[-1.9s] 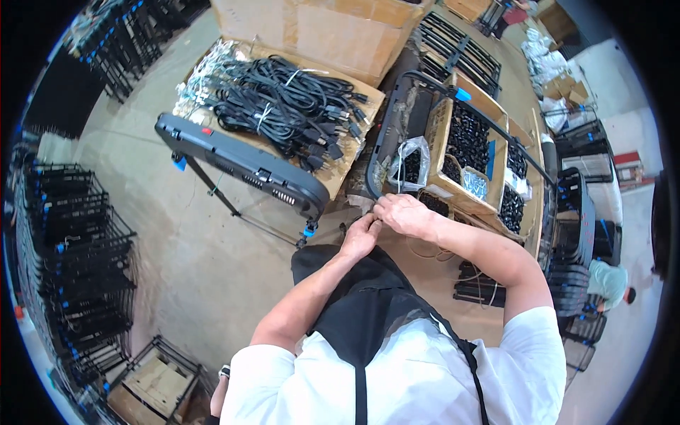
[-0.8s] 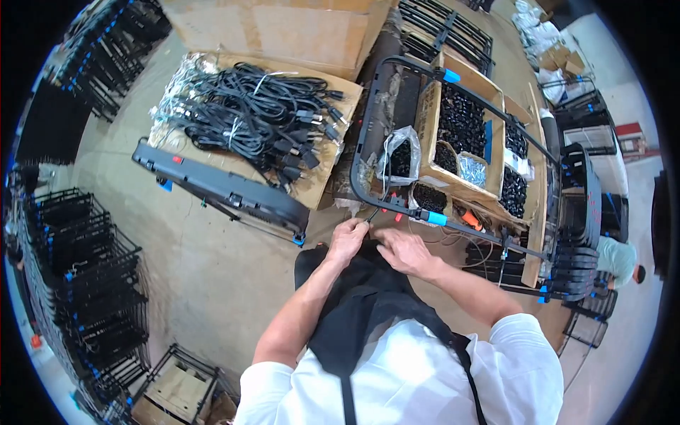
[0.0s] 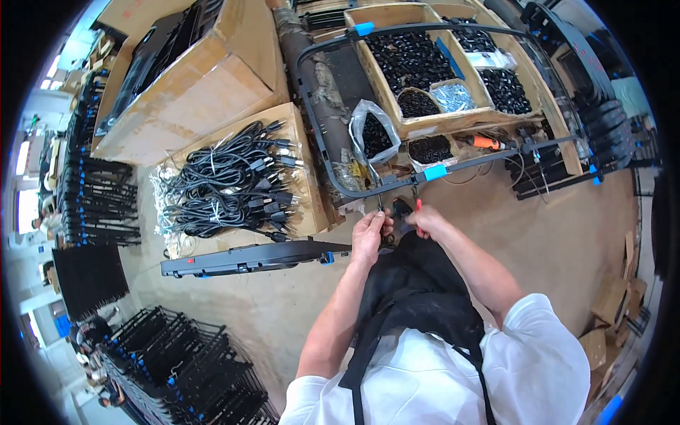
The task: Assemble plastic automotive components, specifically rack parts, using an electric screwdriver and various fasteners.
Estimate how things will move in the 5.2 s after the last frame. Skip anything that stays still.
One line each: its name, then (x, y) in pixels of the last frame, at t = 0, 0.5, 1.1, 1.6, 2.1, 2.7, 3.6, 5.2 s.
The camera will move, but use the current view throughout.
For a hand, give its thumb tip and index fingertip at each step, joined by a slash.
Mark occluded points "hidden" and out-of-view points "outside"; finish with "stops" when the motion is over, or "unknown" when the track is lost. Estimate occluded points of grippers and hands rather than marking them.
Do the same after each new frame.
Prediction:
red-handled pliers: (418, 207) (404, 224) (401, 227) (397, 228) (395, 218) (405, 235) (404, 177) hidden
black vented plastic cover: hidden hidden hidden hidden hidden hidden (143, 54) (366, 85)
black power cord: (380, 207) (373, 204) (356, 203) (360, 193) (363, 194) (369, 207) hidden hidden
left hand: (381, 213)/(389, 213) (381, 211)/(387, 213) (368, 211)/(371, 207) (372, 164)/(358, 169) (371, 155)/(362, 163) (369, 152)/(361, 161) (133, 89)/(111, 90) (401, 166)/(404, 158)
right hand: (409, 221)/(413, 227) (413, 241)/(408, 216) (410, 248)/(401, 207) (403, 245)/(393, 208) (389, 238)/(389, 205) (408, 249)/(405, 226) (411, 201)/(410, 182) (384, 97)/(382, 104)

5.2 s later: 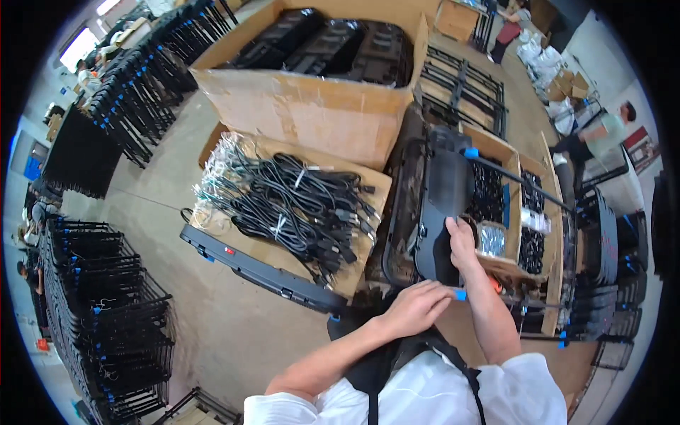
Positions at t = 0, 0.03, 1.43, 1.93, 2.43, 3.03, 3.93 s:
black vented plastic cover: (444, 202) (437, 202) (411, 201) stops
orange power screwdriver: (497, 286) (497, 286) (497, 286) (490, 286) (498, 300) (532, 333) (515, 269)
left hand: (448, 286)/(452, 281) (441, 299)/(445, 293) (438, 281)/(442, 282) (445, 277)/(440, 277) (447, 271)/(447, 276) (459, 266)/(460, 272) (445, 252)/(453, 252)
right hand: (449, 217)/(443, 220) (445, 217)/(440, 221) (477, 319)/(472, 320) (479, 276)/(473, 281) (494, 298)/(493, 293) (515, 333)/(525, 321) (495, 276)/(501, 253)

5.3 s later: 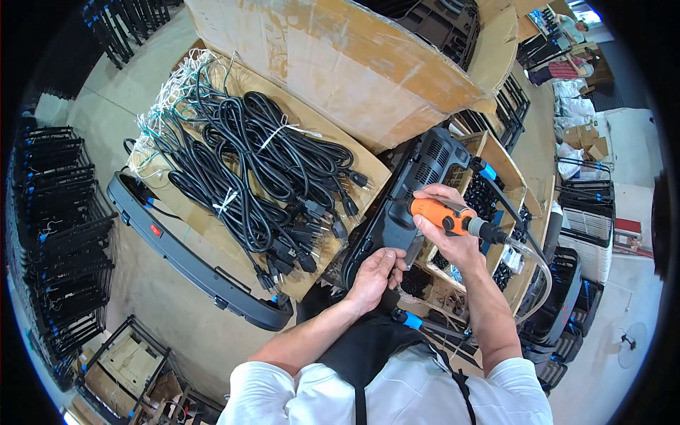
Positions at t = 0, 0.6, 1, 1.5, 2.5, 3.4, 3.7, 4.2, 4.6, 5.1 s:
orange power screwdriver: (444, 217) (438, 207) (437, 201) (439, 202) (452, 332) (434, 348) (434, 331) (425, 337) (423, 340) (421, 354)
handful of small black screws: (391, 270) (360, 273) (365, 281) (371, 287) (379, 307) (371, 334) (367, 332) (364, 324) (365, 320) (369, 318)
left hand: (392, 253)/(403, 255) (371, 260)/(372, 251) (365, 263)/(375, 268) (370, 271)/(383, 275) (376, 283)/(386, 288) (376, 323)/(383, 323) (377, 319)/(378, 324) (371, 310)/(376, 315) (368, 300)/(375, 308) (368, 297)/(378, 304)
right hand: (417, 219)/(426, 191) (414, 213)/(415, 186) (412, 211)/(412, 191) (415, 210)/(414, 188) (425, 333)/(435, 310) (414, 343)/(425, 327) (413, 331)/(419, 313) (405, 338)/(408, 323) (404, 343)/(408, 324) (398, 351)/(406, 332)

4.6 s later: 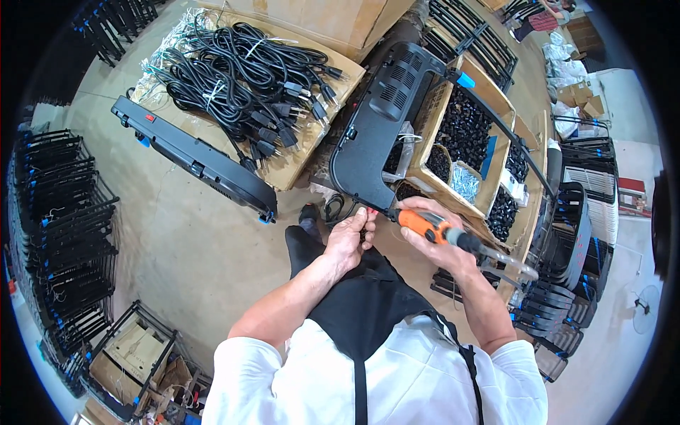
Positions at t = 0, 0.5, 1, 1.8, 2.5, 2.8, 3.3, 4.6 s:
orange power screwdriver: (427, 226) (427, 235) (394, 214) (420, 210) (395, 155) (382, 156) (382, 152) (489, 61)
handful of small black screws: (363, 233) (366, 225) (353, 230) (353, 213) (365, 205) (353, 197) (350, 198) (444, 119)
left hand: (364, 209)/(373, 218) (362, 201)/(374, 207) (356, 212)/(369, 215) (347, 187)/(361, 192) (364, 182)/(376, 186) (358, 177)/(368, 184) (348, 173)/(359, 182) (445, 105)/(450, 108)
right hand: (406, 236)/(407, 211) (400, 240)/(404, 209) (375, 219)/(374, 198) (392, 218)/(394, 184) (368, 162)/(371, 132) (359, 163)/(357, 142) (358, 164)/(358, 136) (473, 60)/(474, 49)

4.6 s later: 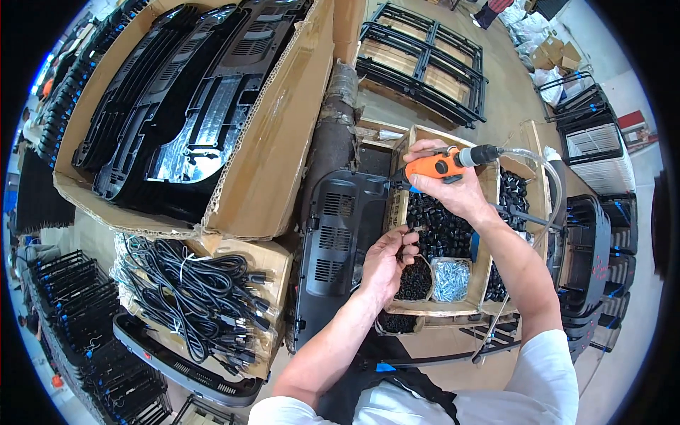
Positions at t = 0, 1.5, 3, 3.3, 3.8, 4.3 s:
orange power screwdriver: (438, 166) (359, 130) (414, 156) (432, 173) (424, 169) (395, 147)
handful of small black screws: (401, 251) (372, 225) (374, 231) (372, 210) (373, 205) (381, 232)
left hand: (398, 232)/(407, 228) (368, 205)/(371, 208) (366, 209)/(376, 209) (356, 187)/(367, 187) (358, 180)/(369, 178) (371, 217)/(384, 213)
right hand: (414, 179)/(414, 151) (379, 166)/(368, 154) (405, 182)/(395, 156) (409, 195)/(401, 158) (397, 189)/(393, 151) (372, 168)/(369, 137)

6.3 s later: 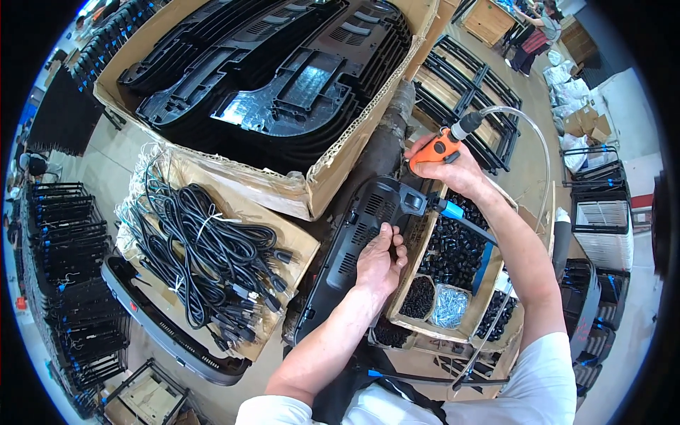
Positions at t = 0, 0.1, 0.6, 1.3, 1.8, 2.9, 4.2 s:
orange power screwdriver: (438, 150) (438, 151) (449, 193) (429, 205) (416, 180) (417, 245) (430, 371)
black tube frame with blue clips: (441, 292) (441, 292) (441, 292) (441, 292) (441, 292) (441, 292) (450, 309)
handful of small black screws: (392, 248) (393, 248) (382, 233) (384, 221) (387, 263) (363, 282) hidden
left hand: (384, 224)/(396, 230) (384, 223)/(396, 226) (368, 208)/(380, 211) (368, 197)/(380, 199) (382, 240)/(392, 244) (353, 259)/(364, 260) (407, 370)/(384, 364)
right hand: (419, 170)/(416, 150) (418, 170)/(416, 150) (419, 206)/(422, 168) (405, 219)/(407, 179) (386, 195)/(391, 162) (387, 261)/(396, 218) (433, 361)/(431, 358)

